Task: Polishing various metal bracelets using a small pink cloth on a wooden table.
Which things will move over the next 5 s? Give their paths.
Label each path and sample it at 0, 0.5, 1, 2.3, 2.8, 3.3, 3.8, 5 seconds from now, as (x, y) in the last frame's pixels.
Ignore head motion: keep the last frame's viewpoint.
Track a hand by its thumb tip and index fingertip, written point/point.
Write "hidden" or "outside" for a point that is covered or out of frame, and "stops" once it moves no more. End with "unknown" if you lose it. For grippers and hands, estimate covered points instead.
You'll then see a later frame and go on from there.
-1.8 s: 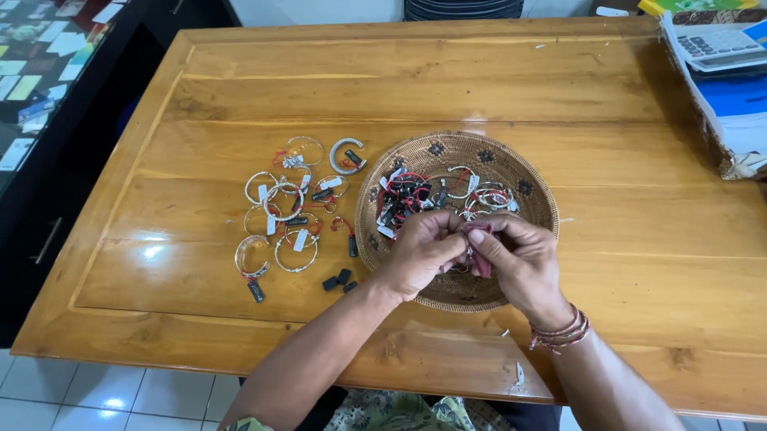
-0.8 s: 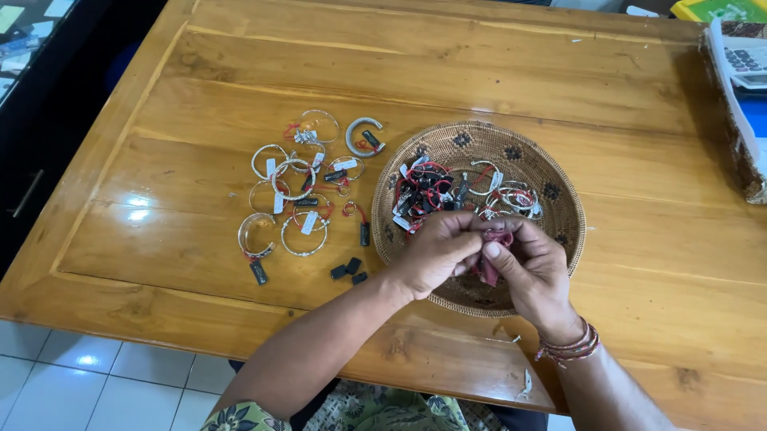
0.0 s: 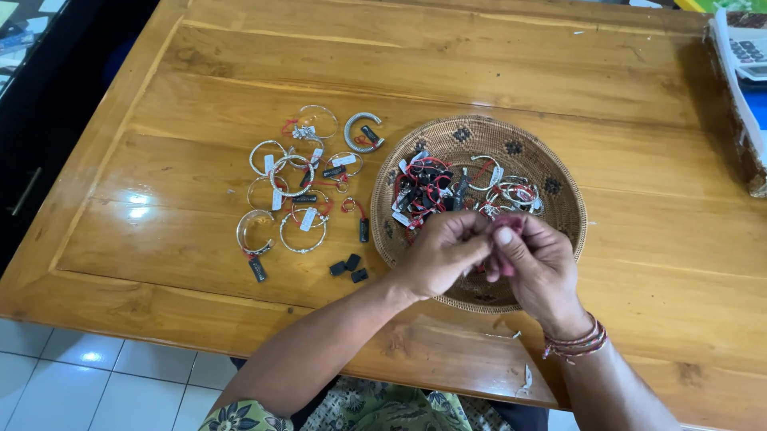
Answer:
small pink polishing cloth: (507, 237) (505, 239) (502, 242) (501, 242) (504, 242) (508, 237) (514, 221) (499, 219)
left hand: (504, 245)/(508, 251) (511, 254)/(510, 262) (508, 248)/(507, 255) (493, 255)/(497, 258) (491, 246)/(487, 254) (502, 248)/(495, 257) (497, 242)/(490, 245) (491, 241)/(489, 241)
right hand: (503, 230)/(490, 232) (498, 232)/(489, 240) (491, 233)/(489, 240) (502, 240)/(488, 241) (496, 239)/(493, 239) (500, 237)/(497, 241) (512, 213)/(508, 233) (512, 229)/(491, 231)

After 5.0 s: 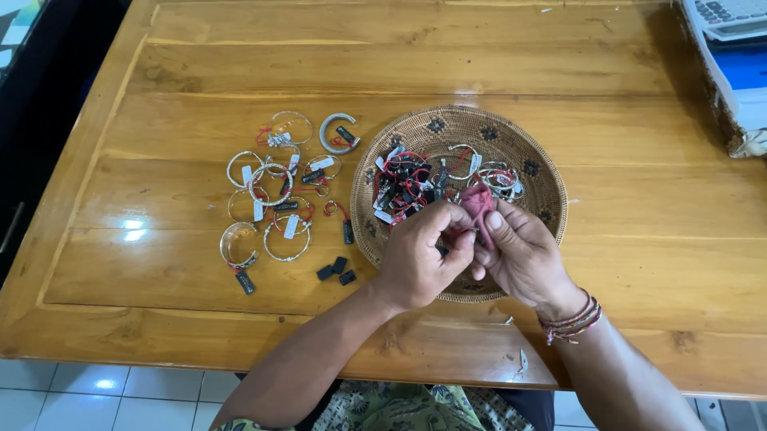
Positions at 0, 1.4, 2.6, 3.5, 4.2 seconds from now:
small pink polishing cloth: (478, 207) (484, 223) (479, 228) (481, 216) (482, 221)
right hand: (492, 216)/(471, 220) (481, 227)/(484, 230) (474, 228)/(470, 233) (481, 217)/(472, 227) (484, 225)/(474, 218)

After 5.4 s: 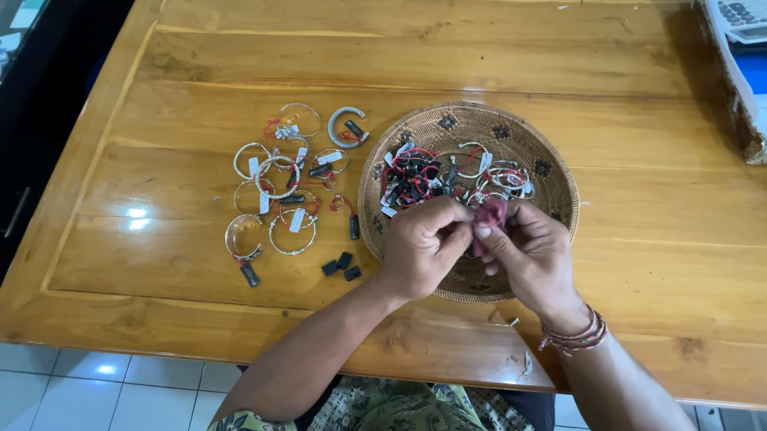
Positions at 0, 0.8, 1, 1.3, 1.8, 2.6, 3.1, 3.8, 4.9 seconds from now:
small pink polishing cloth: (489, 220) (499, 223) (498, 218) (502, 216) (497, 213) (507, 218) (500, 214) (502, 216) (502, 222)
small silver bracelet with tags: (473, 220) (481, 230) (483, 233) (483, 230) (481, 234) (480, 232) (479, 231) (483, 237) (478, 232)
left hand: (472, 219)/(477, 225) (478, 223)/(480, 232) (485, 232)/(487, 239) (480, 228)/(484, 233) (478, 227)/(482, 230) (475, 221)/(481, 218) (478, 226)/(486, 226) (484, 229)/(488, 234) (474, 221)/(481, 222)
right hand: (479, 224)/(482, 230) (494, 227)/(490, 231) (494, 223)/(489, 235) (496, 224)/(486, 230) (488, 221)/(487, 233) (493, 228)/(494, 233) (490, 224)/(494, 236) (499, 222)/(492, 230) (484, 230)/(493, 235)

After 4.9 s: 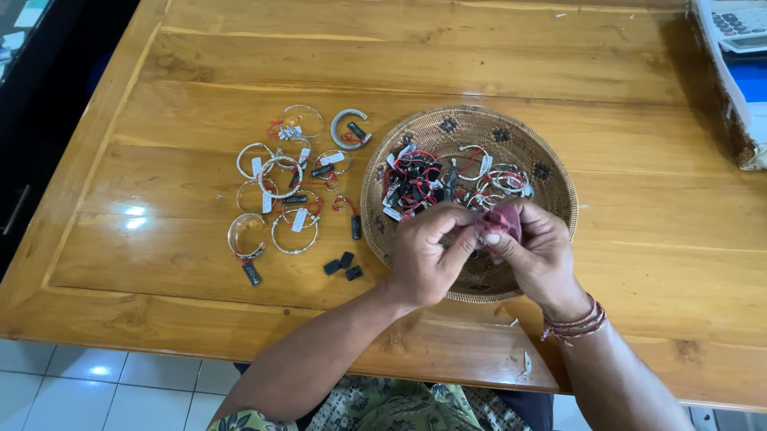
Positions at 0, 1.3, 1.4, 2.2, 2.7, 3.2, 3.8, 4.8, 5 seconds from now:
small pink polishing cloth: (503, 223) (502, 216) (501, 222) (519, 218) (511, 222) (507, 240) (510, 214) (484, 227) (492, 230)
small silver bracelet with tags: (481, 231) (483, 233) (479, 227) (475, 216) (485, 230) (481, 226) (475, 213) (470, 230) (478, 238)
left hand: (477, 221)/(484, 222) (478, 227)/(486, 232) (472, 218)/(477, 221) (464, 211)/(469, 217) (489, 235)/(491, 242) (470, 222)/(476, 230) (468, 210)/(471, 216) (480, 229)/(482, 232) (485, 235)/(485, 237)
right hand: (486, 231)/(494, 235) (492, 227)/(492, 234) (486, 227)/(488, 232) (509, 216)/(486, 207) (494, 220)/(490, 226) (504, 210)/(486, 215) (507, 220)/(497, 183) (474, 234)/(475, 230) (484, 225)/(483, 235)

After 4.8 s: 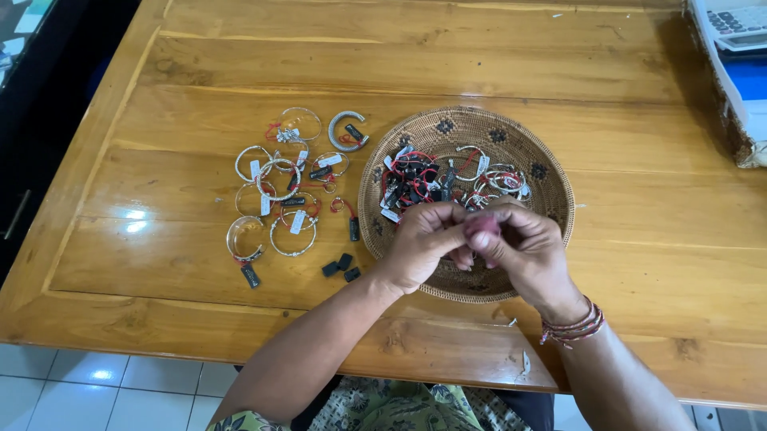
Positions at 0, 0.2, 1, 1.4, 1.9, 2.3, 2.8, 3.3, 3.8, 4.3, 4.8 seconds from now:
small pink polishing cloth: (482, 227) (490, 231) (489, 227) (487, 235) (494, 236) (502, 233) (498, 218) (493, 219) (486, 236) (483, 242) (481, 244)
small silver bracelet with tags: (467, 231) (475, 238) (474, 238) (474, 245) (481, 249) (479, 248) (479, 234) (476, 233) (476, 233) (470, 226) (470, 224)
left hand: (478, 230)/(479, 233) (482, 236)/(483, 238) (485, 236)/(481, 243) (484, 244)/(481, 250) (485, 252)/(479, 255) (484, 245)/(484, 248) (477, 233)/(480, 234) (473, 229)/(476, 230) (475, 230)/(477, 232) (469, 220)/(473, 224) (470, 219)/(473, 224)
right hand: (471, 234)/(472, 231) (481, 226)/(480, 236) (479, 231)/(480, 224) (479, 234)/(479, 241) (488, 230)/(482, 249) (495, 230)/(480, 228) (493, 222)/(492, 213) (493, 218)/(499, 190) (493, 219)/(485, 209) (490, 223)/(486, 216) (492, 221)/(489, 217)

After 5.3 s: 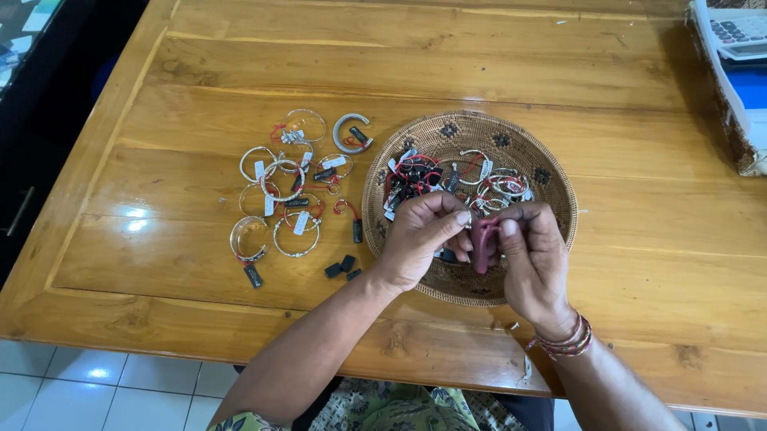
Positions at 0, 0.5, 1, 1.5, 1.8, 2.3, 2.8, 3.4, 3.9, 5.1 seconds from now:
small pink polishing cloth: (483, 242) (488, 229) (487, 247) (477, 258) (475, 254) (479, 249) (485, 258) (497, 257) (462, 269) (480, 239)
small silver bracelet with tags: (469, 221) (465, 217) (474, 230) (478, 233) (478, 228) (475, 221) (480, 227) (484, 231) (469, 217) (470, 223)
left hand: (468, 216)/(471, 220) (462, 210)/(462, 215) (485, 236)/(484, 243) (481, 230)/(478, 242) (477, 224)/(475, 237) (481, 225)/(478, 238) (484, 233)/(481, 244) (483, 231)/(479, 243) (459, 212)/(461, 224) (470, 221)/(473, 232)
right hand: (508, 223)/(499, 223) (481, 221)/(485, 222) (482, 237)/(484, 212) (475, 241)/(478, 224) (478, 237)/(479, 217) (491, 226)/(490, 222) (494, 221)/(488, 228) (509, 214)/(489, 219) (477, 243)/(475, 238) (484, 233)/(483, 220)

